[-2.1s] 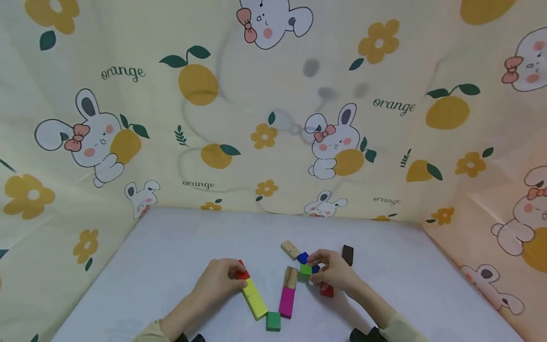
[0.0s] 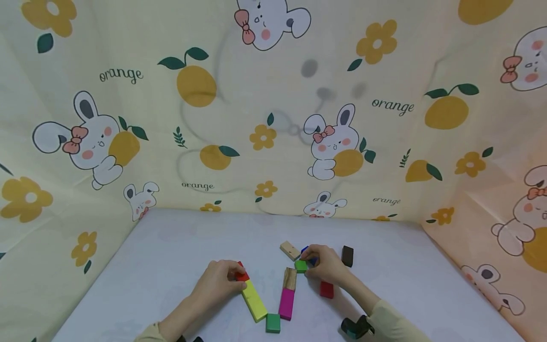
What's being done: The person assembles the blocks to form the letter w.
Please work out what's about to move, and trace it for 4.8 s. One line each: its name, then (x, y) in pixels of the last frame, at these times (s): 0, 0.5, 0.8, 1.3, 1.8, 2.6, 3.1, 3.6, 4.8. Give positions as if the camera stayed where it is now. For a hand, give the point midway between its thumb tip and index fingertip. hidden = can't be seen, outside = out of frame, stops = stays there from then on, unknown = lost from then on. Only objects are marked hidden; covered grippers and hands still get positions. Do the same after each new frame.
right hand: (308, 265) (306, 265) (308, 265) (308, 266) (309, 265) (308, 240) (299, 244) (297, 246) (299, 242)

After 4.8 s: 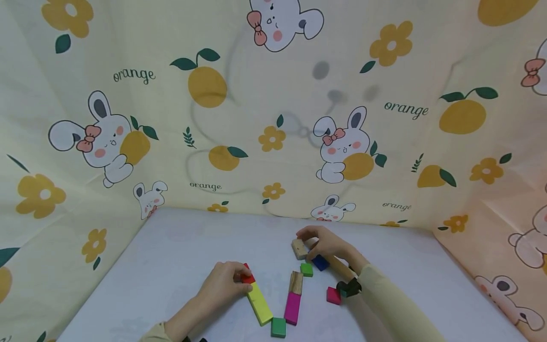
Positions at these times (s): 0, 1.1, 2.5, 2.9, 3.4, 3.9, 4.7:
short wooden block with holes: (300, 249) (322, 272) (321, 289) stops
right hand: (306, 245) (327, 269) (328, 285) stops

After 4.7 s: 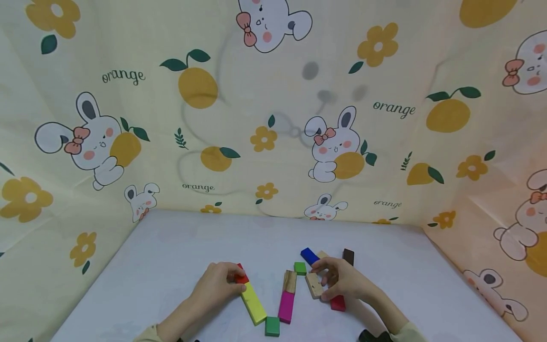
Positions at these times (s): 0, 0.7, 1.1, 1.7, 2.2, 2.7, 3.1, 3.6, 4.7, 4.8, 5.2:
blue block: (310, 257) (310, 257) (310, 257) (310, 257) (310, 257) (310, 257) (311, 259) (311, 258) (321, 259) (322, 267) (328, 303)
right hand: (321, 281) (323, 275) (324, 249) (322, 248) (320, 252) (318, 254) (317, 255) (317, 255) (327, 257) (328, 265) (335, 297)

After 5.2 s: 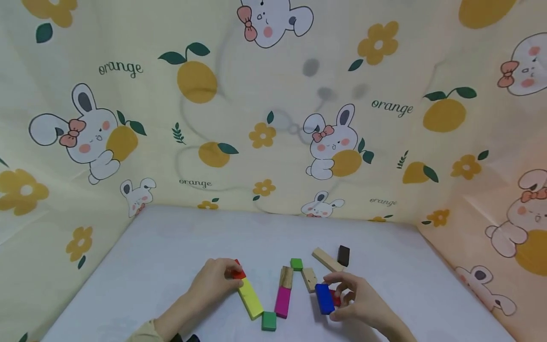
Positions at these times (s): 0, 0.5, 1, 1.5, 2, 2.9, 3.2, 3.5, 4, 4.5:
blue block: (325, 298) (322, 309) (321, 307) stops
right hand: (331, 293) (326, 304) (328, 301) (329, 302) (329, 301) (329, 300) (329, 300) (335, 293) (339, 294) (340, 296)

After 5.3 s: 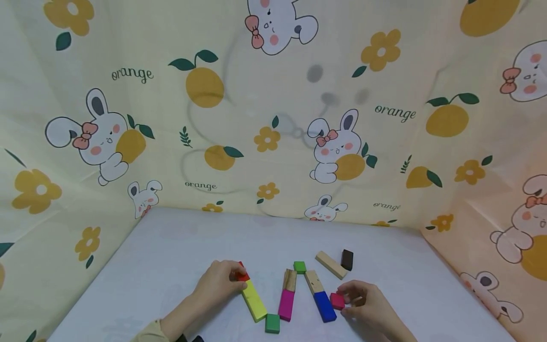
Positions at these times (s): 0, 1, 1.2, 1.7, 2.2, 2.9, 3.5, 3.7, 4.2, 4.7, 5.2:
pinkish red cube: (338, 301) (353, 318) (350, 324) (347, 325) stops
right hand: (344, 301) (359, 315) (355, 319) (353, 320) stops

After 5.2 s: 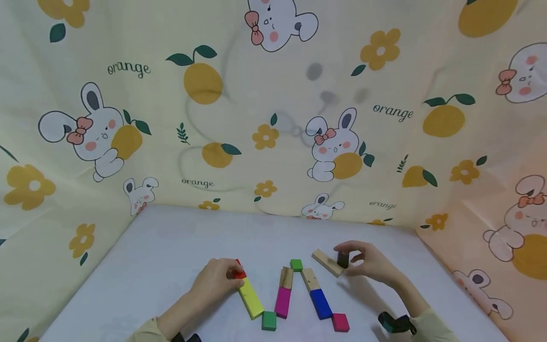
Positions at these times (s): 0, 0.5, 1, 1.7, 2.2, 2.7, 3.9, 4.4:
long plain wooden block: (327, 262) (327, 262) (327, 262) (328, 265) (328, 258) (348, 263) (351, 299) (351, 298)
right hand: (345, 259) (334, 255) (332, 258) (331, 261) (332, 253) (350, 258) (355, 296) (357, 297)

